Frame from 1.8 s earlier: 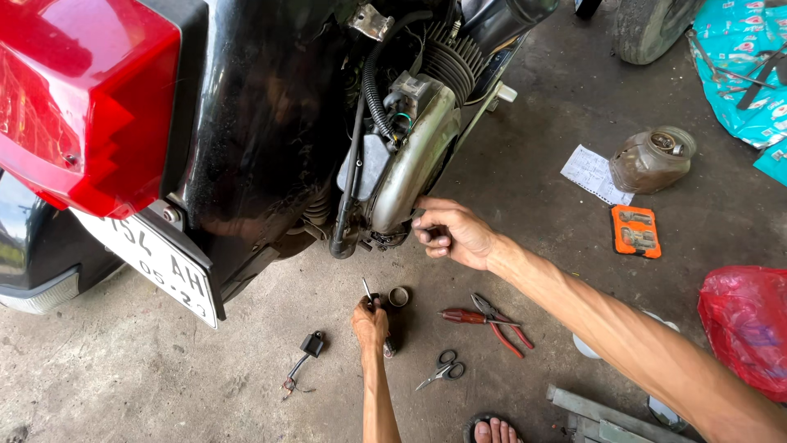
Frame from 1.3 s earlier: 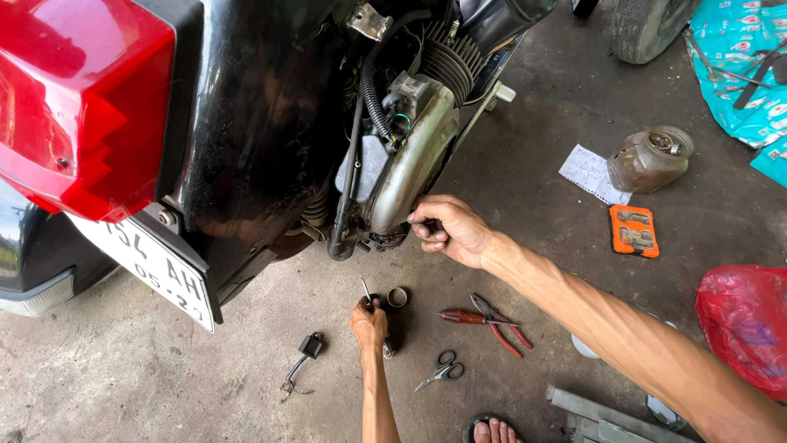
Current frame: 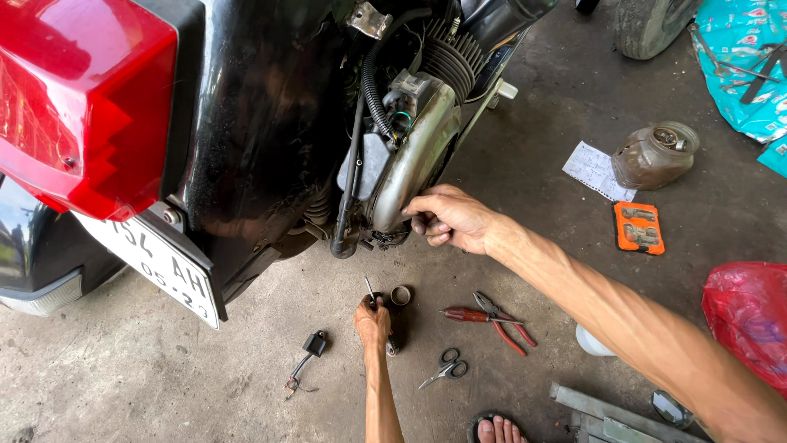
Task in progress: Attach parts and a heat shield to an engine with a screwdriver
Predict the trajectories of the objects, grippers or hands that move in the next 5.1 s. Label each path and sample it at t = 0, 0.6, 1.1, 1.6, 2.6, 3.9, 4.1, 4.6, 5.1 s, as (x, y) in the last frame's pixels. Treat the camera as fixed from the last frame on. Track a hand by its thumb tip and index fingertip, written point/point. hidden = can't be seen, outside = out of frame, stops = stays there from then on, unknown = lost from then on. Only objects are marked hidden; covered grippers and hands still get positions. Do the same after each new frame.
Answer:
screwdriver with red and clear handle: (379, 313) (380, 314) (379, 315) (378, 311) (383, 316) (418, 265) (424, 265) (425, 269) (416, 261)
left hand: (382, 300)/(381, 299) (382, 301)/(381, 299) (382, 300)/(380, 298) (381, 299)/(381, 298) (383, 298)/(384, 296) (389, 249)/(405, 244) (391, 249)/(403, 241) (393, 247)/(400, 246) (360, 260)/(370, 264)
right hand: (404, 215)/(407, 214) (400, 216)/(412, 210) (395, 216)/(406, 211) (418, 194)/(417, 201) (421, 202)/(421, 221) (433, 287)/(428, 261) (429, 282)/(433, 270) (423, 281)/(434, 294) (426, 277)/(419, 253)

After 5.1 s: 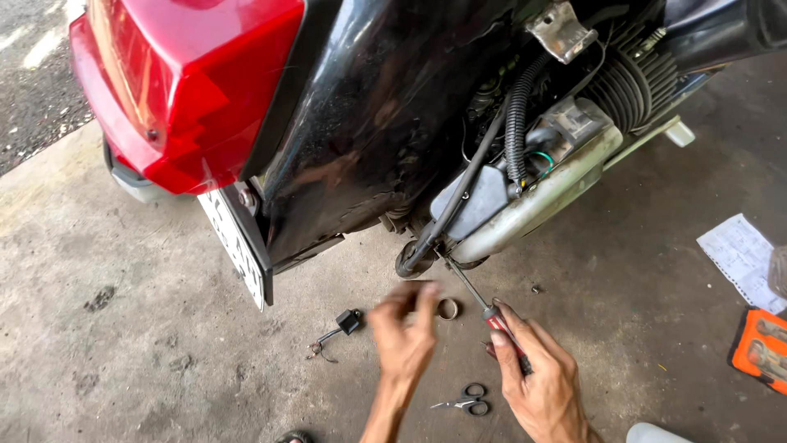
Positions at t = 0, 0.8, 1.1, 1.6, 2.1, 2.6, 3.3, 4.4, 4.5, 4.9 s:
screwdriver with red and clear handle: (492, 316) (495, 317) (495, 311) (489, 318) (493, 321) (581, 296) (603, 252) (572, 322) (567, 323) (545, 351)
screwdriver with dark red handle: (491, 348) (491, 348) (491, 348) (491, 348) (491, 348) (491, 348) (491, 348) (491, 348) (491, 348) (517, 368)
left hand: (430, 290)/(438, 293) (396, 249)/(425, 222) (397, 251)/(427, 223) (394, 249)/(425, 223) (400, 253)/(429, 225) (527, 273)/(434, 191) (534, 234)/(450, 166) (538, 240)/(454, 176) (540, 236)/(455, 174) (544, 236)/(453, 173)
right hand: (496, 341)/(498, 307) (494, 327)/(490, 330) (505, 320)/(486, 337) (479, 337)/(484, 303) (494, 324)/(483, 303) (585, 335)/(585, 285) (598, 281)/(601, 248) (582, 339)/(578, 310) (570, 341)/(564, 321) (498, 370)/(499, 359)

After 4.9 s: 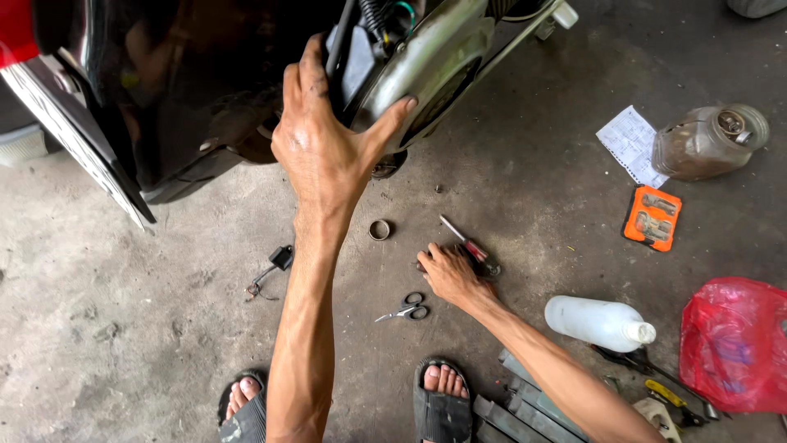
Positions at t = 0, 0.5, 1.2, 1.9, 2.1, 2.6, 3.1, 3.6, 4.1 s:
screwdriver with dark red handle: (445, 269) (496, 177) (479, 135) (492, 136) (484, 124) (497, 130) (495, 125) (491, 132) (487, 121)
left hand: (413, 98)/(310, 37) (406, 102)/(306, 37) (407, 102)/(312, 38) (401, 97)/(314, 36) (400, 99)/(314, 39) (397, 100)/(308, 40) (399, 101)/(309, 43) (401, 96)/(309, 42) (403, 104)/(311, 45)
right hand: (425, 272)/(425, 262) (535, 201)/(514, 173) (491, 152)/(491, 128) (478, 148)/(472, 137) (471, 146)/(483, 106) (466, 143)/(498, 136) (471, 146)/(478, 123) (462, 136)/(486, 137) (480, 141)/(489, 114)

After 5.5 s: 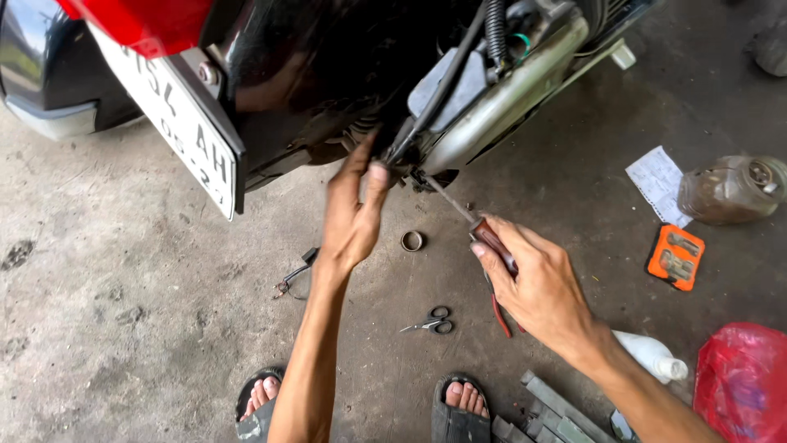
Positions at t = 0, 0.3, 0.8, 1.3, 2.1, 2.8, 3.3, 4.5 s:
screwdriver with dark red handle: (478, 226) (472, 218) (469, 222) (462, 219) (468, 223) (462, 230) (465, 240) (515, 244)
left hand: (383, 167)/(379, 122) (425, 188)/(390, 124) (431, 186)/(388, 123) (424, 175)/(392, 126) (412, 180)/(377, 159) (454, 229)/(495, 217) (455, 217)/(481, 234) (399, 297)/(408, 291)
right hand: (479, 248)/(482, 218) (470, 233)/(473, 209) (465, 234)/(466, 218) (458, 238)/(471, 212) (471, 236)/(464, 242) (471, 248)/(480, 249) (473, 251)/(488, 284) (512, 260)/(526, 255)

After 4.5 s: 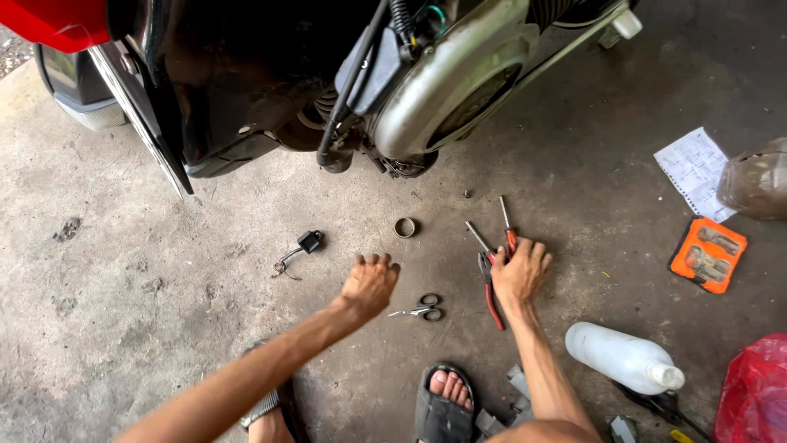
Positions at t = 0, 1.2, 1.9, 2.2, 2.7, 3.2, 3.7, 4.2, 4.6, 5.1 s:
screwdriver with dark red handle: (510, 235) (511, 244) (521, 260) stops
left hand: (376, 283)/(389, 277) (349, 306)/(350, 297) (320, 215)/(327, 197) (458, 50)/(469, 11) outside outside outside outside outside outside
right hand: (503, 251)/(518, 246) (490, 230)/(486, 231) (613, 38)/(650, 18) outside outside outside outside outside outside outside

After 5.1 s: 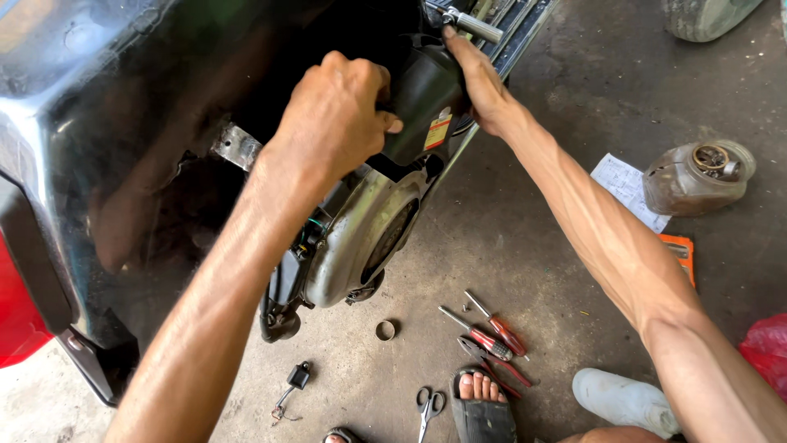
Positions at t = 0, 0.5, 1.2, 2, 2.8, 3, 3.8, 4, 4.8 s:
black engine heat shield: (422, 108) (420, 118) (419, 115) (416, 114) (409, 110) (413, 116) stops
left hand: (395, 125)/(376, 101) (392, 148)/(371, 121) (387, 145)/(363, 125) (382, 143)/(363, 129) (406, 194)/(376, 113) (401, 189)/(376, 116) (394, 53)/(379, 56) (429, 14)/(396, 35) (447, 32)/(391, 47)
right hand: (448, 28)/(431, 54) (421, 40)/(422, 66) (420, 42)/(410, 70) (418, 41)/(410, 70) (378, 41)/(390, 55) (385, 48)/(384, 48) (466, 55)/(427, 71) (466, 48)/(422, 65) (471, 42)/(423, 64)

